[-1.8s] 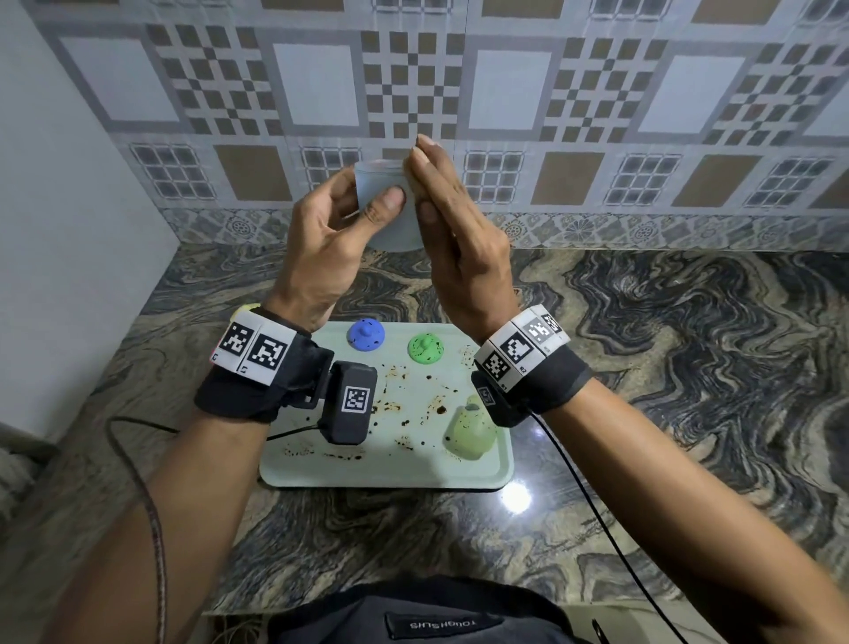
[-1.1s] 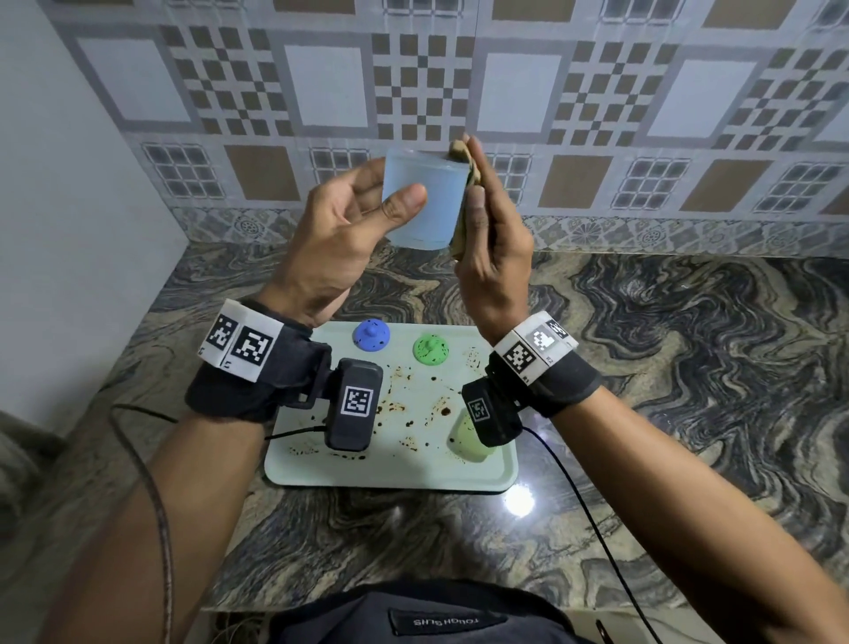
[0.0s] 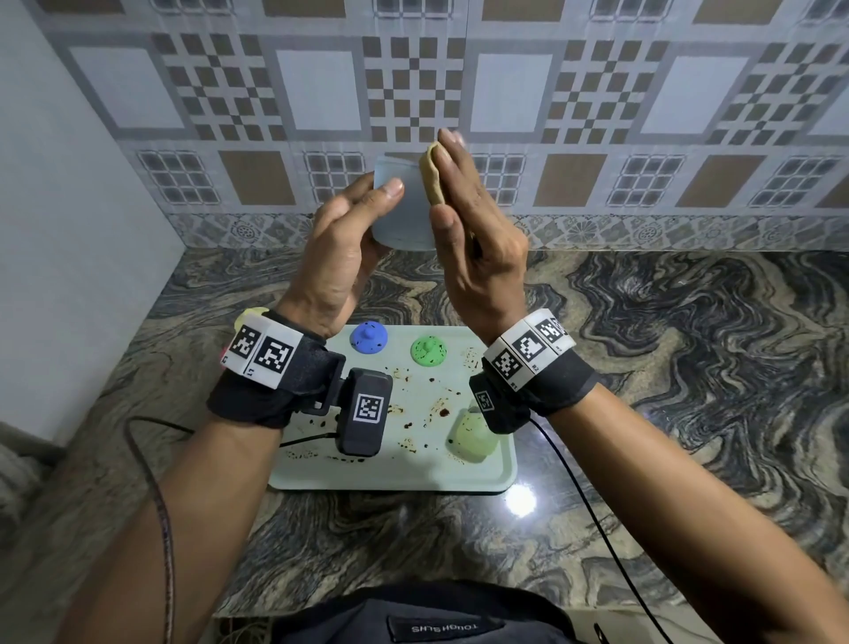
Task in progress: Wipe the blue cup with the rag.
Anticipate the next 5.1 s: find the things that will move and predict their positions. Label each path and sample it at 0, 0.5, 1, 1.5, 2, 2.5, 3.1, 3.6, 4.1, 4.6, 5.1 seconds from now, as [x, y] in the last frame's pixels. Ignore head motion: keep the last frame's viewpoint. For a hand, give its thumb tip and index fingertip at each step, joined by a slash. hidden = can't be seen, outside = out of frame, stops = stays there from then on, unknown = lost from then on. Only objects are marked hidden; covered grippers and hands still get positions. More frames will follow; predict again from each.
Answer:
translucent blue cup: [405, 203] [395, 204] [389, 203] [388, 218] [369, 215] [379, 206] [381, 209] [378, 202] [381, 200] [382, 203] [365, 227]
yellow rag: [431, 178] [420, 176] [421, 177] [420, 186] [405, 196] [417, 238] [418, 215] [418, 213] [420, 209] [421, 216] [398, 225]
left hand: [397, 190]/[414, 175] [401, 199]/[389, 184] [390, 205]/[376, 177] [394, 214]/[373, 193] [387, 211]/[367, 185] [378, 196]/[390, 180] [383, 203]/[370, 179] [383, 203]/[369, 180] [394, 199]/[380, 172] [396, 210]/[368, 171] [364, 221]/[360, 203]
right hand: [437, 208]/[440, 169] [434, 205]/[429, 168] [437, 199]/[429, 165] [431, 195]/[423, 169] [417, 205]/[407, 179] [422, 211]/[416, 169] [416, 203]/[411, 164] [418, 198]/[408, 164] [420, 192]/[413, 153] [418, 203]/[409, 173] [396, 223]/[387, 192]

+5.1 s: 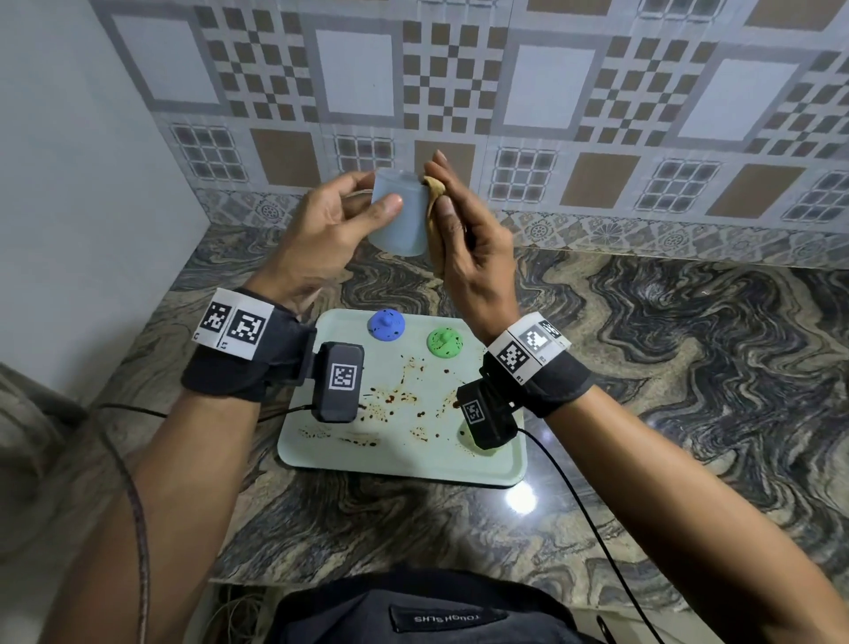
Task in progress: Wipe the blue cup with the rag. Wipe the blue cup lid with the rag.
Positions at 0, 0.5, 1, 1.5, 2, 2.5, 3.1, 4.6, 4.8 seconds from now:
translucent blue cup: [401, 212] [266, 247] [218, 313] [249, 406] [232, 387] [209, 379] stops
yellow rag: [434, 212] [334, 245] [306, 270] [376, 334] hidden hidden hidden [371, 312] [366, 306]
blue cup lid: [386, 324] [386, 324] [386, 324] [386, 324] [386, 324] [386, 324] [386, 324] [356, 305] [354, 307]
left hand: [401, 206]/[397, 188] [297, 240]/[298, 211] [240, 291]/[244, 285] [266, 400]/[226, 401] [256, 388]/[216, 387] [231, 368]/[188, 362] [372, 353]/[367, 329] [353, 322]/[361, 296] [349, 323]/[355, 301]
right hand: [433, 210]/[425, 179] [332, 237]/[325, 208] [312, 253]/[301, 232] [366, 313]/[355, 297] [368, 343]/[352, 320] [360, 360]/[336, 335] [458, 365]/[450, 337] [368, 316]/[373, 283] [370, 324]/[367, 289]

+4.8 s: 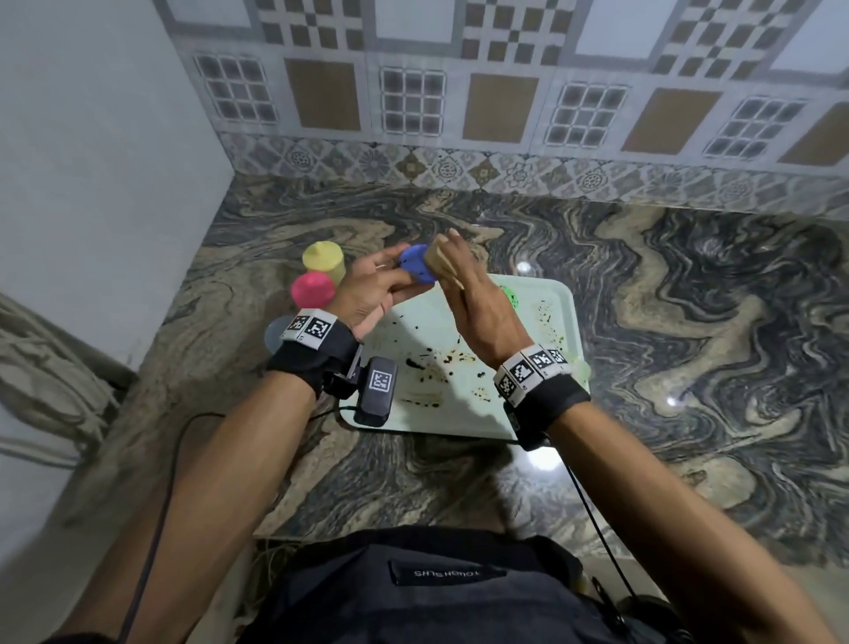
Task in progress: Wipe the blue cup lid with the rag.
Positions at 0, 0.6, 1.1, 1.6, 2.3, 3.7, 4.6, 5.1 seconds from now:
yellow rag: [439, 260] [444, 270] [453, 253] [446, 268] [442, 260] [449, 239] [461, 226] [457, 228]
blue cup lid: [418, 262] [427, 260] [434, 261] [427, 243] [427, 243] [436, 214] [440, 225] [436, 240]
left hand: [415, 279]/[417, 256] [428, 280]/[422, 257] [431, 280]/[426, 250] [421, 266]/[427, 236] [419, 251]/[426, 232] [432, 235]/[430, 213] [429, 235]/[436, 204] [424, 247]/[432, 213]
right hand: [443, 280]/[440, 241] [446, 277]/[439, 258] [459, 254]/[456, 234] [450, 244]/[448, 217] [448, 241]/[444, 213] [457, 218]/[458, 188] [473, 204]/[460, 174] [464, 213]/[445, 183]

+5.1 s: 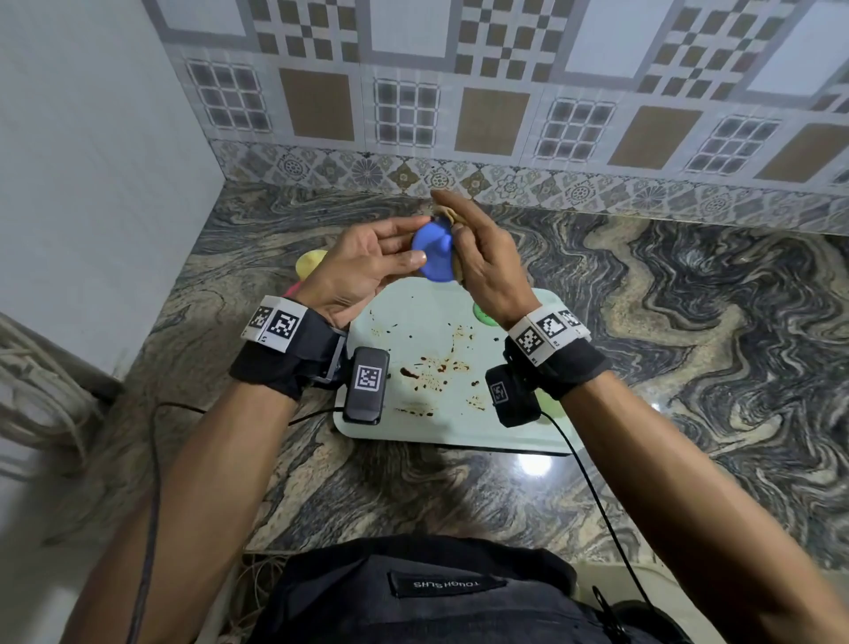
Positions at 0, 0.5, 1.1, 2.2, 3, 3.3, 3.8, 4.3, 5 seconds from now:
yellow rag: [454, 239] [450, 261] [445, 242] [435, 242] [443, 245] [459, 240] [455, 237] [464, 249] [457, 248]
blue cup lid: [434, 251] [430, 248] [428, 232] [418, 219] [436, 212] [434, 222] [440, 210] [437, 249] [431, 245]
left hand: [421, 258]/[429, 224] [418, 255]/[423, 232] [417, 247]/[417, 221] [406, 233]/[410, 204] [424, 233]/[426, 201] [415, 226]/[429, 192] [430, 222]/[435, 192] [415, 244]/[429, 225] [414, 244]/[425, 225]
right hand: [462, 225]/[442, 195] [460, 233]/[439, 205] [454, 226]/[455, 191] [447, 218]/[436, 177] [461, 219]/[452, 179] [471, 219]/[440, 180] [472, 215]/[455, 169] [475, 215]/[451, 179] [467, 232]/[455, 190]

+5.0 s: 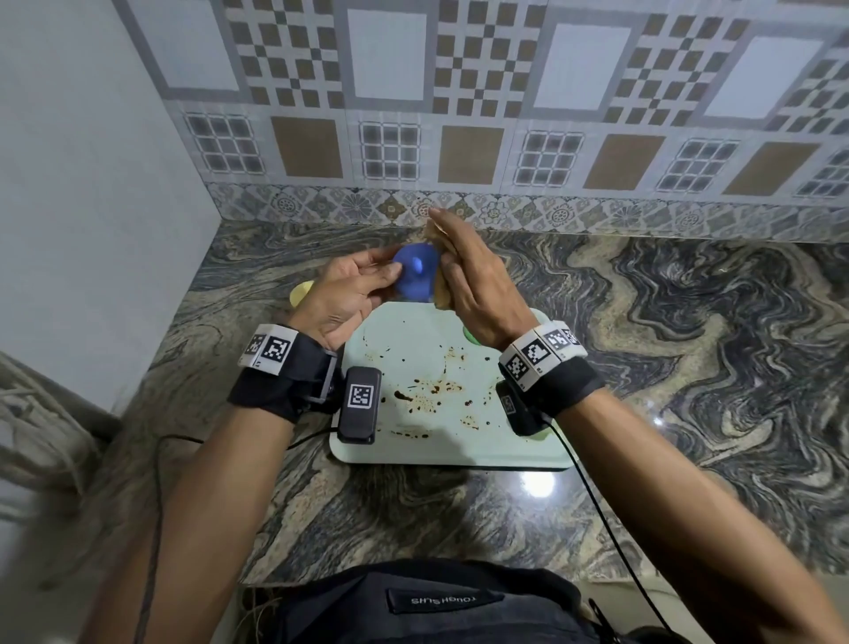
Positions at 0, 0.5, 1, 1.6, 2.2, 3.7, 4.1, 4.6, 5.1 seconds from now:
yellow rag: [439, 272] [463, 260] [427, 281] [459, 253] [434, 264] [387, 257] [383, 289] [398, 311] [395, 313]
blue cup lid: [415, 271] [404, 261] [410, 276] [405, 251] [414, 276] [373, 277] [318, 320] [288, 368] [291, 362]
left hand: [399, 271]/[409, 253] [381, 267]/[394, 245] [397, 271]/[414, 249] [388, 254]/[392, 239] [399, 274]/[404, 262] [382, 270]/[376, 251] [307, 313]/[297, 312] [282, 365]/[274, 368] [295, 360]/[282, 364]
right hand: [447, 258]/[434, 219] [473, 251]/[465, 220] [433, 252]/[411, 227] [470, 239]/[458, 216] [438, 247]/[420, 226] [396, 269]/[386, 235] [397, 307]/[382, 274] [413, 322]/[394, 293] [412, 326]/[392, 296]

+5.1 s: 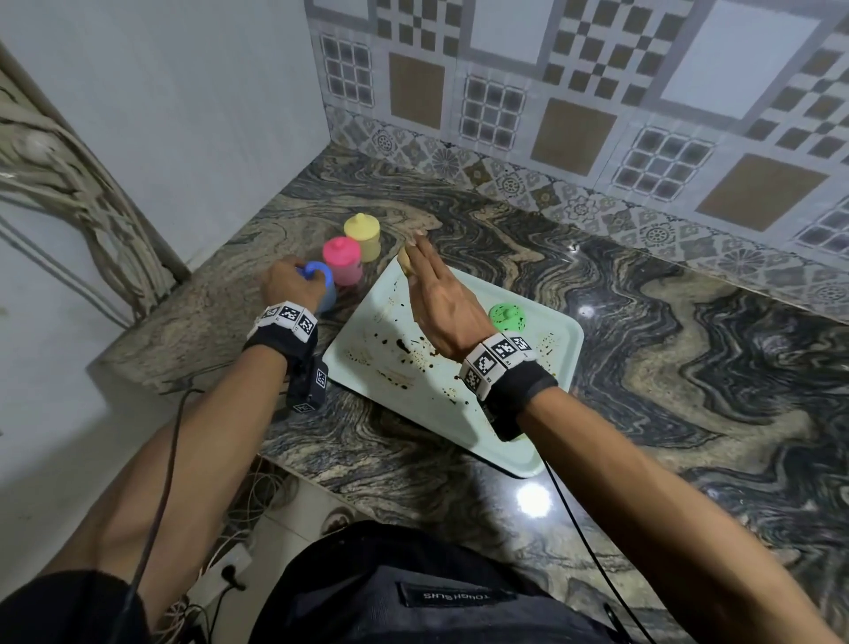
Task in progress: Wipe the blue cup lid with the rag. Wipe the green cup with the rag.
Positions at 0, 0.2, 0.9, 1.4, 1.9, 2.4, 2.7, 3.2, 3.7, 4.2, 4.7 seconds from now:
yellow rag: [405, 260] [409, 258] [453, 267] [575, 321] [559, 331] [542, 342] [537, 320] [567, 317] [544, 298] [550, 300] [556, 277]
translucent green cup: [498, 428] [498, 428] [498, 428] [498, 428] [498, 376] [490, 355] [492, 351] [534, 323] [525, 292] [525, 282] [528, 277]
left hand: [320, 275]/[311, 275] [329, 281]/[310, 276] [379, 263]/[369, 249] [491, 430]/[528, 368] [526, 404]/[543, 362] [506, 373]/[521, 321] [526, 371]/[536, 311] [534, 349]/[546, 285] [530, 338]/[534, 279] [533, 325]/[543, 269] [541, 335]/[538, 276]
right hand: [412, 277]/[411, 245] [417, 275]/[415, 244] [460, 283]/[462, 253] [574, 335]/[589, 307] [528, 369]/[545, 337] [550, 333]/[566, 310] [542, 326]/[557, 300] [566, 314]/[598, 284] [544, 298]/[566, 266] [542, 294]/[568, 260] [558, 296]/[572, 255]

